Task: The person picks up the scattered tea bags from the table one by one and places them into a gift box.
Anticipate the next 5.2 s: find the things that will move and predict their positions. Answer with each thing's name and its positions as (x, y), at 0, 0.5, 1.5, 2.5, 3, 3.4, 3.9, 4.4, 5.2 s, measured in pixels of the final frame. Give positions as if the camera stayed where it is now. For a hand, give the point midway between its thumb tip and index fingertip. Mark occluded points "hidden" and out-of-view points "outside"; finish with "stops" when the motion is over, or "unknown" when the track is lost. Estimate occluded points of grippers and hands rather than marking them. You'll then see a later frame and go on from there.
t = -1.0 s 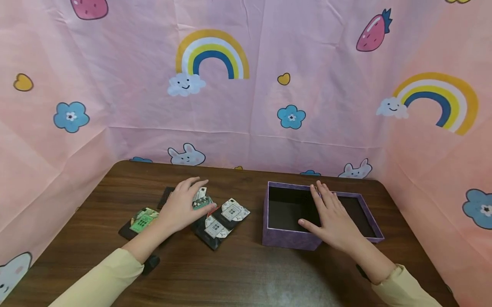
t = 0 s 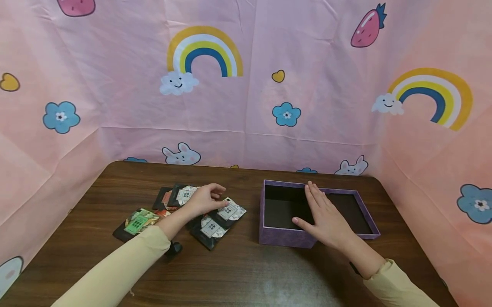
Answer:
white and black tea bag: (230, 211) (231, 211) (230, 209) (229, 185) (245, 177) (265, 182) (283, 196) (290, 212) (287, 210)
left hand: (219, 197) (221, 203) (219, 200) (215, 174) (229, 167) (248, 171) (269, 187) (278, 201) (277, 201)

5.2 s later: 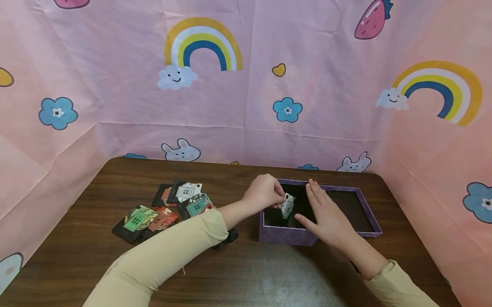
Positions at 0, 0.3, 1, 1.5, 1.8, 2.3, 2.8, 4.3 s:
left hand: (277, 199) (277, 201) (264, 190) (229, 187) (219, 193) (210, 203) (207, 207) (209, 218)

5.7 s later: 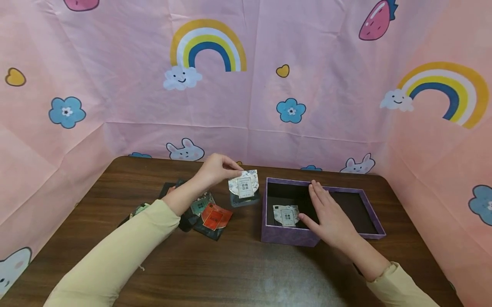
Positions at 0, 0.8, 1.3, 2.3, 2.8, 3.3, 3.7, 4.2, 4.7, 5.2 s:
white and black tea bag: (244, 188) (286, 196) (290, 209) (287, 214) (281, 217) stops
left hand: (234, 174) (274, 183) (283, 198) (281, 201) (270, 186) (235, 185) (220, 196) (214, 204) (214, 214) (214, 216)

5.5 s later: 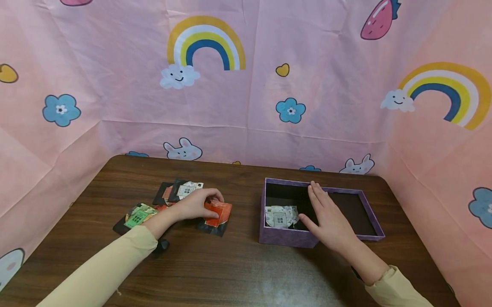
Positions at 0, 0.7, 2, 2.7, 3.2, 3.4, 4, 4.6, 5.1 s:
red-orange and black tea bag: (217, 217) (218, 199) (282, 194) (285, 210) (284, 220) stops
left hand: (213, 210) (209, 187) (273, 179) (281, 198) (280, 202) (280, 202) (238, 185) (212, 189) (197, 191)

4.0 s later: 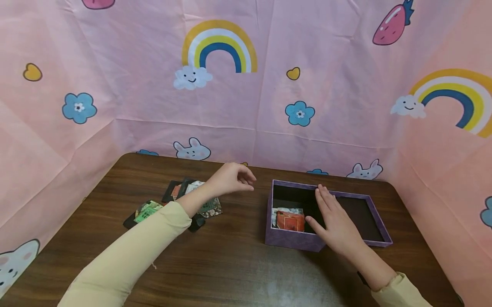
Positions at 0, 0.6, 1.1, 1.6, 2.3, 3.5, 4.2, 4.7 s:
teal patterned tea bag: (210, 208) (210, 208) (210, 208) (207, 206) (207, 204) (223, 184) (261, 179) (286, 187)
left hand: (246, 186) (220, 189) (205, 190) (205, 195) (206, 198) (210, 169) (246, 162) (271, 170)

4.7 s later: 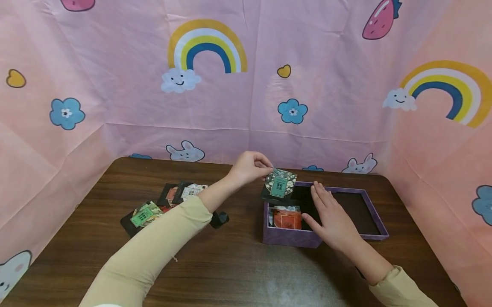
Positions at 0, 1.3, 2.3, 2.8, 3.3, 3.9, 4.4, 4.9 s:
teal patterned tea bag: (279, 187) (289, 213) (286, 217) stops
left hand: (265, 170) (280, 198) (279, 197) (249, 179) (211, 173) (201, 183) (199, 191) (199, 191)

